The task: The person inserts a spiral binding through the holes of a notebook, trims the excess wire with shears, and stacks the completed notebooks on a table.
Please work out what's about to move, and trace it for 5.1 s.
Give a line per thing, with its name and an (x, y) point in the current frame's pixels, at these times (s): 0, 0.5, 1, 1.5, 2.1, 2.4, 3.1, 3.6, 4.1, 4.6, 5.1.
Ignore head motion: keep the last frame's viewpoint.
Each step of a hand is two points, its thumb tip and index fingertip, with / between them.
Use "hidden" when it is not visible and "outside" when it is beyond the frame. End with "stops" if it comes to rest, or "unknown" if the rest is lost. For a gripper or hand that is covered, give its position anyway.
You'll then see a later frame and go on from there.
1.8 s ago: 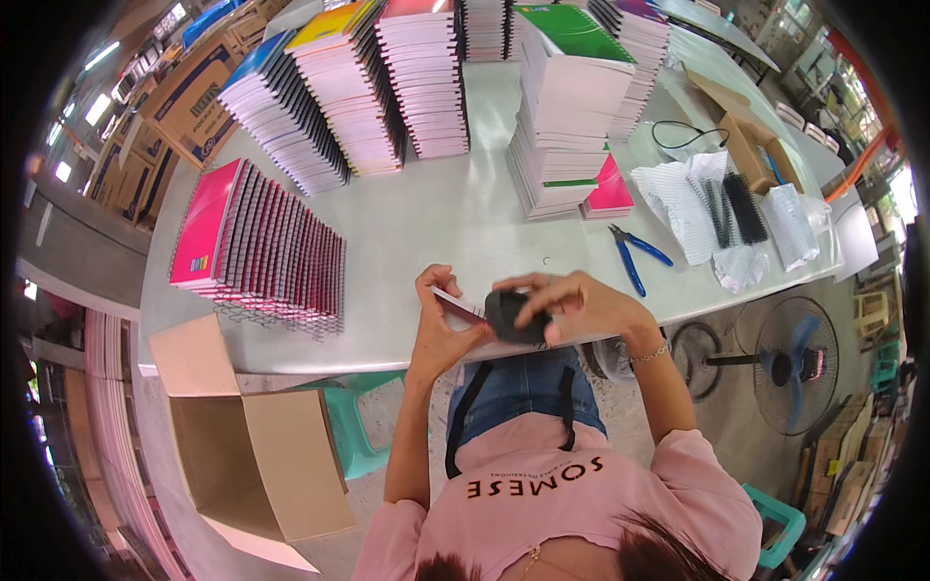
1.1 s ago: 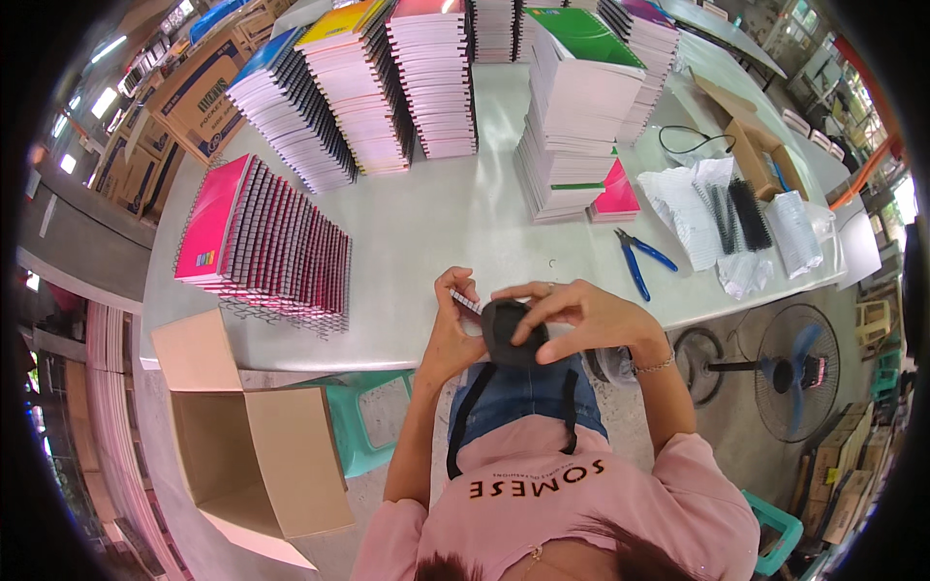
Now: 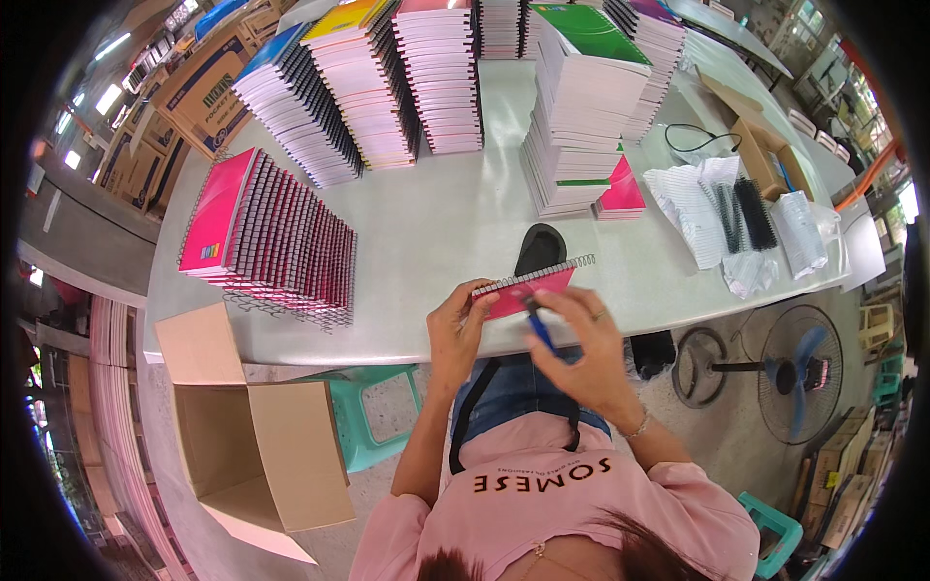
blue-handled wire cutters: (539, 322) (501, 337) (546, 297) (633, 254) stops
pink notebook: (523, 292) (520, 286) (458, 256) (154, 174) (224, 224) (225, 222) (217, 209) stops
pink notebook: (622, 187) (622, 187) (622, 187) (622, 187) (622, 187) (622, 187) (617, 179) (660, 198) (572, 279) (521, 298) (514, 292)
black spiral binding coil: hidden hidden hidden hidden hidden hidden hidden hidden hidden (726, 210) (688, 257)
left hand: (489, 295)/(489, 283) (476, 310)/(479, 286) (415, 278)/(407, 255) (101, 143)/(129, 121) (249, 157)/(254, 134) (246, 175)/(247, 147) (219, 166)/(221, 134) (548, 277)/(555, 212) (524, 278)/(534, 265) (490, 301)/(496, 284) (551, 306)/(506, 281)
right hand: (540, 335)/(549, 290) (499, 354)/(503, 314) (553, 301)/(545, 284) (626, 254)/(630, 235) (630, 255)/(634, 234) (628, 256)/(632, 234) (622, 177)/(633, 174) (657, 211)/(670, 201) (717, 218)/(722, 220) (727, 219)/(735, 218) (720, 224)/(704, 216)

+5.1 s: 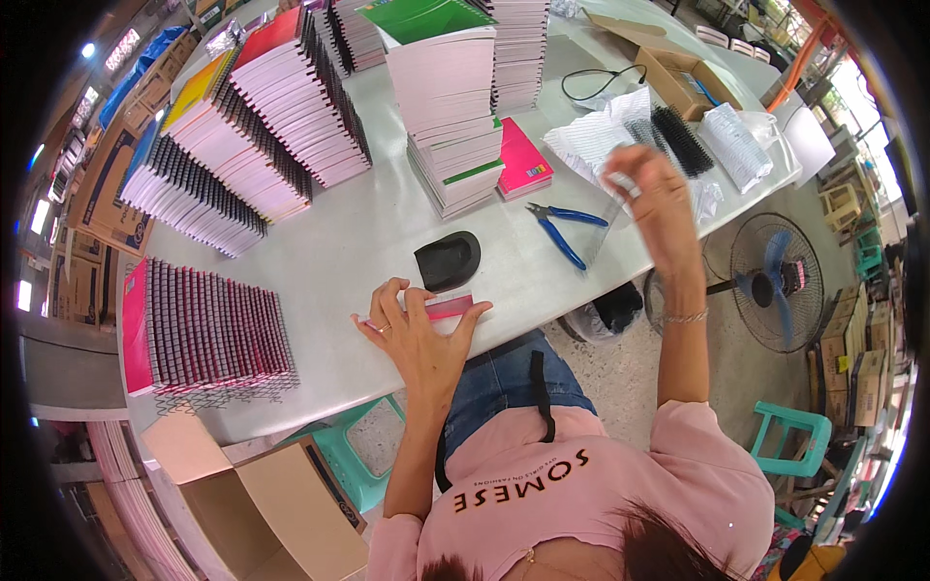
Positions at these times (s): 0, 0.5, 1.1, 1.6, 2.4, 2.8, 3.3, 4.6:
black rubber pad: (448, 260) (448, 260) (448, 260) (448, 260) (460, 258) (460, 310) (468, 281) (449, 287)
pink notebook: (433, 311) (428, 313) (431, 310) (424, 313) (410, 327) (412, 329) (421, 327) (422, 332)
black spiral binding coil: (610, 218) (506, 280) (516, 285) (520, 272) (499, 323) (486, 337) (486, 329) (456, 332)
left hand: (483, 307)/(429, 296) (478, 302)/(434, 297) (472, 303)/(432, 292) (444, 311)/(405, 295) (431, 332)/(367, 310) (432, 332)/(371, 312) (440, 333)/(381, 307) (450, 342)/(380, 288)
right hand: (637, 171)/(618, 167) (490, 294)/(488, 280) (487, 298)/(483, 283) (482, 297)/(482, 293) (466, 296)/(454, 258) (472, 316)/(468, 301) (479, 327)/(477, 277) (475, 332)/(464, 306)

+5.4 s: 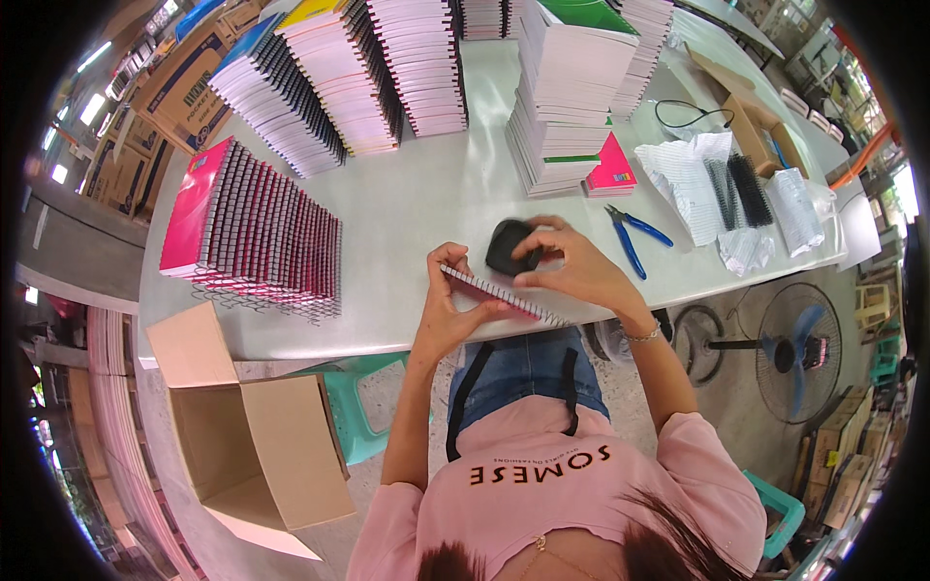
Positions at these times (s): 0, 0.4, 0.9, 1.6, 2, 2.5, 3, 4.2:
blue-handled wire cutters: (631, 232) (628, 229) (509, 311) (512, 347) (632, 222) (636, 230) stops
pink notebook: (487, 293) (514, 272) (525, 274) (509, 278) (160, 206) (197, 207) stops
pink notebook: (612, 166) (612, 166) (612, 166) (612, 166) (612, 166) (612, 166) (609, 165) (506, 283)
black spiral binding coil: (506, 296) (525, 260) (531, 261) (502, 260) (119, 198) (171, 201) hidden hidden
left hand: (503, 304)/(459, 250) (487, 276)/(473, 261) (478, 290)/(480, 273) (464, 299)/(455, 277) (119, 251)/(117, 246) (156, 244)/(161, 247) (135, 263)/(134, 271) (482, 286)/(485, 267)
right hand: (521, 289)/(517, 253) (624, 247)/(643, 220) (512, 339)/(525, 288) (528, 335)/(509, 326) (628, 230)/(637, 209) (659, 197)/(667, 184) (628, 173)/(642, 170) (721, 209)/(734, 206)

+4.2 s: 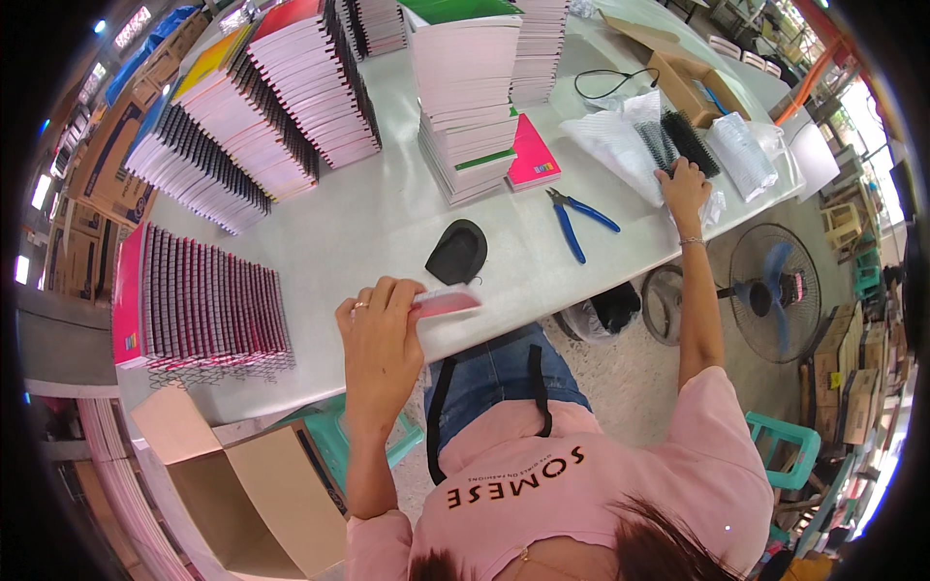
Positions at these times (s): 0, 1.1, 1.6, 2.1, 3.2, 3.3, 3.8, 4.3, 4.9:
black rubber pad: (458, 253) (458, 253) (458, 253) (458, 253) (455, 258) (453, 256) (463, 310) (463, 278) (470, 292)
pink notebook: (440, 304) (419, 325) (418, 329) (413, 325) (408, 328) (406, 327) (404, 335) (417, 325) (428, 325)
black spiral binding coil: hidden (581, 237) (507, 290) (501, 294) (492, 322) (490, 324) (471, 336) (476, 328) (475, 328)
left hand: (416, 312)/(415, 292) (457, 317)/(419, 315) (457, 321)/(426, 314) (450, 317)/(419, 306) (427, 332)/(369, 311) (428, 333)/(368, 311) (434, 338)/(372, 317) (443, 333)/(385, 308) (452, 333)/(393, 301)
right hand: (662, 169)/(675, 163) (615, 184)/(605, 172) (471, 309)/(475, 295) (471, 311)/(468, 300) (459, 290)/(459, 252) (456, 292)/(456, 253) (499, 334)/(477, 323) (478, 317)/(476, 282) (491, 331)/(482, 306)

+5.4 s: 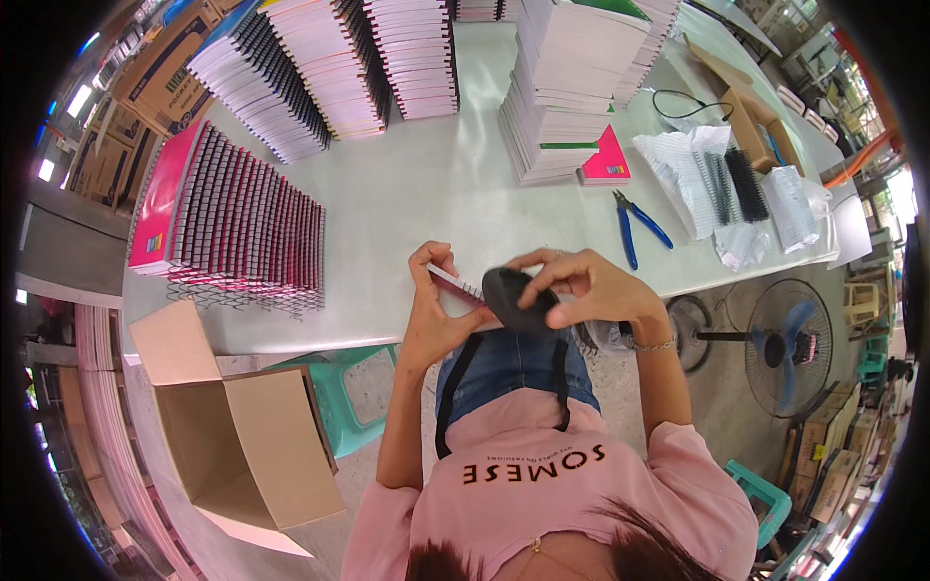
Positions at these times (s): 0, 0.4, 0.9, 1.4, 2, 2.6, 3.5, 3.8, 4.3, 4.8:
black rubber pad: (519, 299) (513, 298) (491, 267) (523, 211) stops
blue-handled wire cutters: (634, 221) (634, 221) (634, 221) (626, 220) (523, 315) (494, 341) (608, 233) (607, 233) (609, 233) (626, 224)
pink notebook: (461, 289) (463, 289) (476, 300) (510, 281) (513, 277) (509, 271) (126, 178) (124, 198) (165, 210) (167, 221)
black spiral binding coil: (469, 289) (464, 282) (493, 304) (525, 270) (525, 259) (500, 256) (112, 130) (137, 156) hidden hidden
left hand: (499, 312)/(442, 248) (501, 318)/(459, 249) (503, 318)/(460, 252) (481, 281)/(471, 265) (480, 286)/(479, 268) (469, 298)/(471, 270) (59, 195)/(66, 165) (91, 132)/(119, 99) (195, 115)/(228, 118) (202, 128)/(230, 132)
right hand: (540, 316)/(524, 296) (534, 312)/(520, 293) (509, 295)/(507, 273) (614, 241)/(633, 211) (527, 331)/(524, 275) (498, 351)/(484, 316) (605, 236)/(606, 210) stops

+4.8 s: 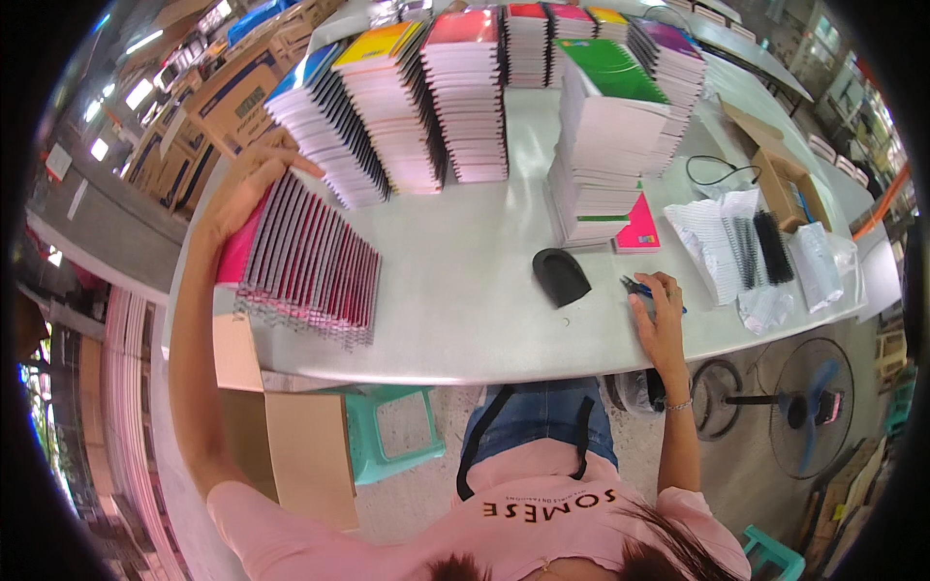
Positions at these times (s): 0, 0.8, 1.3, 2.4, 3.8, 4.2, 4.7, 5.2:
blue-handled wire cutters: (644, 292) (660, 302) stops
pink notebook: (244, 240) (243, 221) stops
pink notebook: (638, 227) (638, 227) (638, 221) (521, 320) stops
black spiral binding coil: hidden hidden hidden (742, 247) (616, 306) (590, 316) stops
left hand: (285, 167)/(309, 174) (414, 385)/(453, 342) (576, 398)/(605, 357) (503, 325)/(518, 307) (560, 320)/(523, 309) stops
right hand: (636, 299)/(642, 276) (743, 239)/(746, 235) (638, 228)/(648, 225) (741, 277)/(749, 269) (606, 309)/(601, 289) (577, 322)/(573, 310) (580, 318)/(573, 303) (574, 315)/(574, 305)

